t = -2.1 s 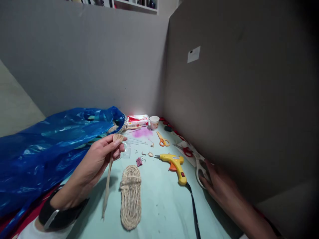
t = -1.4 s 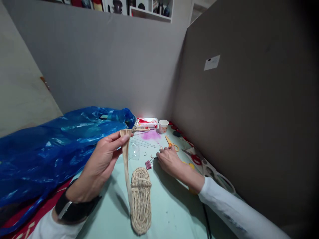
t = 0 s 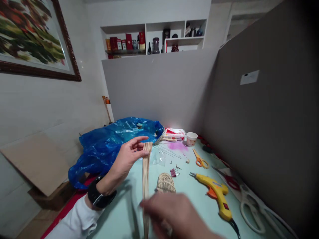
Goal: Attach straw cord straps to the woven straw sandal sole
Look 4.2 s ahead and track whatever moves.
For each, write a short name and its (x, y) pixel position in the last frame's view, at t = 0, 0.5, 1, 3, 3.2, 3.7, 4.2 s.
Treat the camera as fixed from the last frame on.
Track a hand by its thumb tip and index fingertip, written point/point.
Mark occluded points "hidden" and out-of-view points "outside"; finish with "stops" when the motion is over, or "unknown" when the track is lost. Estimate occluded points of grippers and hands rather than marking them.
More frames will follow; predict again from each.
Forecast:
pale straw husk strip: (146, 176) (184, 176) (190, 174) (168, 150) (170, 152) (178, 157) (182, 161)
large white scissors: (249, 201) (249, 201) (249, 201) hidden (215, 224) (209, 219) (214, 230)
left hand: (151, 151)/(149, 138) (182, 153)/(179, 146) (197, 171)/(192, 172) (174, 148)/(172, 150) (176, 150)/(174, 152) (185, 164)/(183, 166) (188, 171)/(188, 171)
right hand: (141, 226)/(133, 227) (182, 155)/(182, 161) (192, 151)/(192, 156) unknown

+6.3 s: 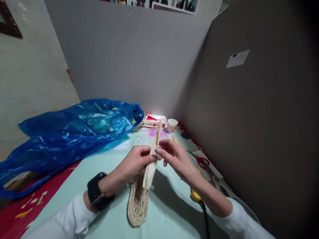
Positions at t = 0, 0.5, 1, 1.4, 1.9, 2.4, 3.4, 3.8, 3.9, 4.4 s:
pale straw husk strip: (154, 155) (161, 161) (159, 166) (161, 165) (160, 167) (159, 170) (158, 160) stops
left hand: (161, 156)/(159, 160) (163, 153)/(159, 159) (160, 151)/(156, 155) (162, 154)/(157, 156) (162, 155)/(158, 157) (160, 152)/(158, 155) (160, 154)/(156, 152) (161, 156)/(159, 155) (161, 157)/(159, 155) (160, 159)/(156, 154)
right hand: (158, 147)/(159, 149) (163, 151)/(165, 158) (160, 156)/(161, 161) (159, 153)/(161, 158) (160, 154)/(161, 158) (156, 157)/(160, 164) (157, 158)/(161, 159) stops

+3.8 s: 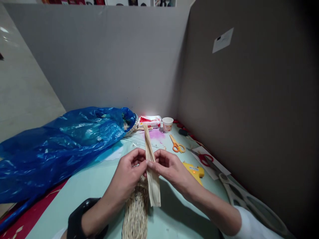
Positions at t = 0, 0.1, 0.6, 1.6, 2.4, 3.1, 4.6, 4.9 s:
pale straw husk strip: (152, 167) (153, 169) (152, 167) (153, 170) (152, 172) (151, 174) (154, 169) (152, 166)
left hand: (153, 161)/(151, 159) (154, 161)/(151, 160) (153, 164)/(148, 160) (156, 164)/(150, 162) (152, 169)/(151, 163) (149, 172)/(151, 160) (153, 162)/(154, 155) (153, 159)/(152, 154)
right hand: (147, 164)/(154, 164) (147, 163)/(154, 165) (147, 164)/(153, 166) (150, 162)/(155, 170) (148, 170)/(155, 170) (150, 172)/(155, 174) (152, 165)/(148, 166) (151, 163)/(146, 160)

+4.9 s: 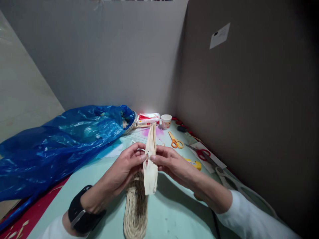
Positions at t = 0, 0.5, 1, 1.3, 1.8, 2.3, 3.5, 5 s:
pale straw husk strip: (151, 161) (156, 152) (159, 147) (154, 161) (151, 162) (154, 162) (149, 147) (149, 170)
left hand: (151, 154)/(151, 150) (157, 163)/(153, 162) (151, 155)/(151, 158) (152, 152)/(150, 156) (151, 156)/(147, 158) (155, 159)/(152, 159) (147, 150)/(147, 149) (153, 160)/(149, 158)
right hand: (150, 157)/(145, 156) (155, 148)/(156, 149) (156, 144)/(159, 150) (148, 156)/(153, 157) (149, 156)/(153, 163) (151, 158)/(153, 163) (152, 148)/(159, 159) (148, 160)/(150, 162)

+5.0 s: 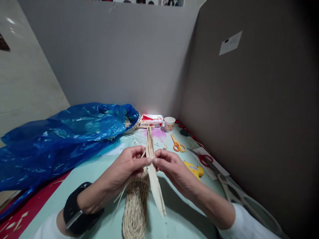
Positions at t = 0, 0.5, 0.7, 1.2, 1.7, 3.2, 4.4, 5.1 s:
pale straw husk strip: (152, 171) (151, 173) (151, 173) (150, 171) (153, 176) (150, 159) (150, 165) (152, 162)
left hand: (157, 161)/(152, 159) (158, 166)/(151, 162) (158, 167)/(150, 163) (156, 163)/(149, 162) (159, 169)/(154, 165) (152, 147)/(148, 151) (158, 157)/(152, 160) (156, 155)/(155, 163)
right hand: (153, 160)/(154, 163) (150, 165)/(154, 164) (151, 166)/(154, 165) (149, 164)/(153, 163) (153, 171)/(153, 168) (148, 173)/(155, 169) (154, 163)/(156, 164) (156, 153)/(160, 157)

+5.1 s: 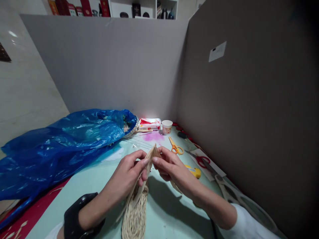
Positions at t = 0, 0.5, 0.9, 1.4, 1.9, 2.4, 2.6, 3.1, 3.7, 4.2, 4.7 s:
pale straw husk strip: (149, 166) (149, 170) (158, 167) (148, 173) (146, 179) (141, 173) (116, 171) (108, 188) (118, 193) (120, 195) (125, 197)
left hand: (152, 158)/(151, 167) (151, 157)/(148, 162) (151, 158)/(151, 163) (150, 154)/(148, 156) (151, 157)/(154, 157) (150, 157)/(152, 162) (131, 155)/(133, 159) (125, 162)/(123, 175) (138, 168)/(139, 182) (136, 169)/(142, 179) (140, 174)/(146, 180)
right hand: (152, 157)/(156, 160) (153, 166)/(153, 166) (158, 166)/(159, 169) (151, 159)/(154, 165) (148, 161)/(153, 177) (149, 170)/(142, 173) (162, 148)/(156, 150) (148, 161)/(150, 165) (154, 167)/(150, 156) (155, 172)/(148, 165) (156, 169)/(149, 166)

